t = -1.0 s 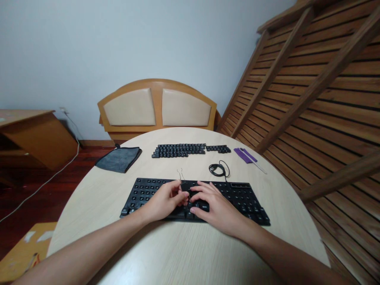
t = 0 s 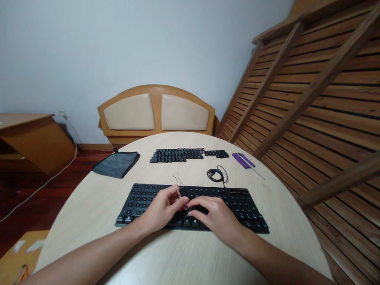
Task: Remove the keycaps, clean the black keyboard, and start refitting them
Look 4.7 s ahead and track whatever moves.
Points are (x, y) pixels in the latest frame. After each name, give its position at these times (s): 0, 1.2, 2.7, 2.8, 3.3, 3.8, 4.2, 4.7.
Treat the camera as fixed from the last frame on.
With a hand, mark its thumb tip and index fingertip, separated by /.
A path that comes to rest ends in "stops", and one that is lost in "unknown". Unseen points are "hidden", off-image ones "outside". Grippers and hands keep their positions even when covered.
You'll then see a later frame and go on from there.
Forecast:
black keyboard: (192, 207) (192, 207) (192, 207) (192, 207) (188, 206) (185, 207) stops
wire keycap puller: (182, 191) (182, 191) (182, 191) (182, 190) (184, 191) (185, 195) (189, 204) (181, 189)
black keycap: (188, 207) (192, 161) (188, 160) (188, 160) hidden hidden hidden hidden
left hand: (189, 198)/(186, 203) (185, 195)/(181, 202) (186, 196)/(183, 202) (186, 195)/(183, 202) (189, 198)/(183, 206) (188, 203)/(182, 209) (189, 211)/(186, 216) (188, 196)/(182, 200)
right hand: (189, 213)/(185, 209) (193, 163)/(191, 160) (190, 168)/(188, 159) (190, 174)/(189, 164) (194, 235)/(190, 195) (189, 232)/(186, 196) (190, 232)/(186, 196) (188, 214)/(187, 209)

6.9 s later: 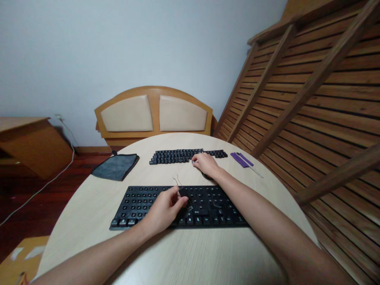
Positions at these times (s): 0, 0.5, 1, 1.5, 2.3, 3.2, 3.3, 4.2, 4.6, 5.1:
wire keycap puller: (182, 192) (182, 192) (182, 192) (184, 195) (189, 199) (184, 200) (184, 200) (178, 191) (178, 189) (180, 192)
black keycap: hidden hidden hidden hidden hidden hidden hidden (189, 206) (198, 182) (199, 159)
left hand: (187, 197)/(184, 204) (187, 197)/(183, 204) (187, 196)/(183, 203) (189, 201)/(184, 208) (196, 209)/(193, 204) (192, 210)/(192, 208) (192, 211)/(191, 208) (187, 199)/(185, 193) stops
right hand: (195, 164)/(192, 162) (193, 162)/(191, 159) (193, 163)/(191, 158) (203, 225)/(196, 202) (195, 237)/(189, 210) (192, 218)/(191, 213) (191, 218)/(190, 215) (191, 214)/(191, 212) (198, 182)/(196, 182) (200, 161)/(197, 159)

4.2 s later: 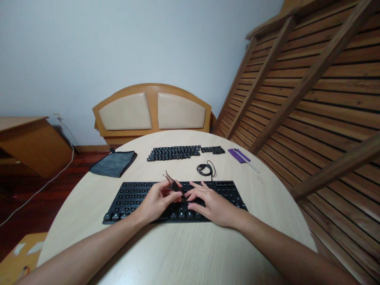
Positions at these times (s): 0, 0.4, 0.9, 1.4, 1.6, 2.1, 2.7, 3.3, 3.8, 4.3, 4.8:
black keyboard: (178, 201) (178, 201) (178, 201) (178, 201) (178, 201) (178, 201) (177, 201) (161, 209) (150, 205) stops
wire keycap puller: (175, 186) (175, 184) (176, 186) (176, 187) (176, 186) (176, 187) (176, 186) (177, 190) (178, 188) (180, 189) (182, 190)
black keycap: (185, 199) (193, 176) (196, 155) (194, 157) (194, 156) (193, 156) (194, 156) hidden hidden hidden hidden
left hand: (183, 193)/(182, 187) (183, 190)/(183, 186) (184, 191)/(184, 188) (184, 192)/(184, 188) (185, 191)/(184, 189) (185, 192)/(185, 189) (184, 189)/(184, 189) (185, 193)/(187, 195) (184, 193)/(185, 194) (185, 194)/(184, 199) (186, 196)/(184, 203)
right hand: (187, 207)/(187, 205) (194, 177)/(193, 177) (197, 157)/(194, 156) (196, 157)/(195, 157) (196, 157)/(194, 156) (195, 154)/(194, 154) (221, 205)/(211, 182) (212, 229)/(197, 187) (197, 223)/(189, 183) (194, 226)/(186, 198) (191, 227)/(187, 205)

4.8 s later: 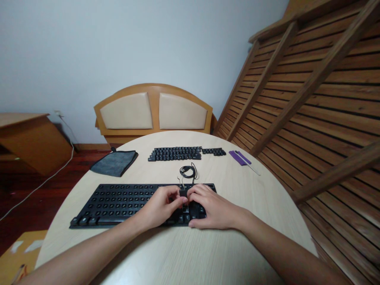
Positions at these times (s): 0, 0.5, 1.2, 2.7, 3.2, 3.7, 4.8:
wire keycap puller: (183, 192) (186, 197) (185, 199) (179, 188) stops
black keycap: hidden hidden hidden (186, 206) (186, 202) (185, 202) (211, 156)
left hand: (187, 198)/(185, 205) (188, 201)/(186, 208) (189, 204)/(187, 209) (188, 195)/(182, 199) (185, 192)/(184, 196) stops
right hand: (191, 229)/(187, 207) (191, 228)/(188, 208) (191, 228)/(188, 207) (185, 213)/(187, 207) (187, 207)/(185, 198) (186, 206)/(183, 201) (211, 158)/(208, 156)

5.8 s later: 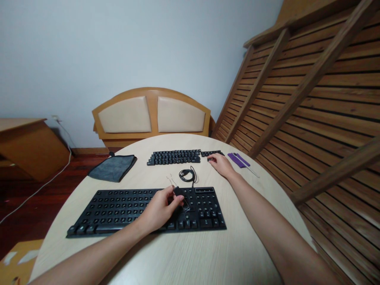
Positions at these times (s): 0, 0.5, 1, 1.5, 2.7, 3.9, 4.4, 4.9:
black keyboard: (150, 211) (150, 211) (142, 213) (137, 214) stops
wire keycap puller: (178, 192) (178, 192) (183, 197) (183, 198) (182, 196) (180, 192) stops
left hand: (184, 196)/(182, 201) (184, 196)/(183, 202) (186, 201)/(183, 207) (186, 203)/(184, 208) (188, 202)/(185, 208) (186, 198)/(181, 204) stops
right hand: (210, 161)/(207, 159) (215, 177)/(216, 173) (207, 230)/(194, 189) (198, 235)/(188, 206) (189, 218)/(190, 212) (183, 214)/(183, 209) (185, 212)/(186, 207) (184, 213)/(182, 209)

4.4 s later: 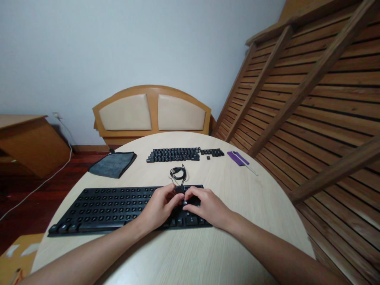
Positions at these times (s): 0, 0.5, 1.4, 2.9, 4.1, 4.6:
black keycap: (185, 203) (183, 203) (218, 160) (215, 157) stops
right hand: (184, 208)/(185, 203) (183, 208)/(181, 204) (219, 162)/(216, 159) (207, 186)/(205, 173) (195, 235)/(180, 194) (194, 234)/(180, 195)

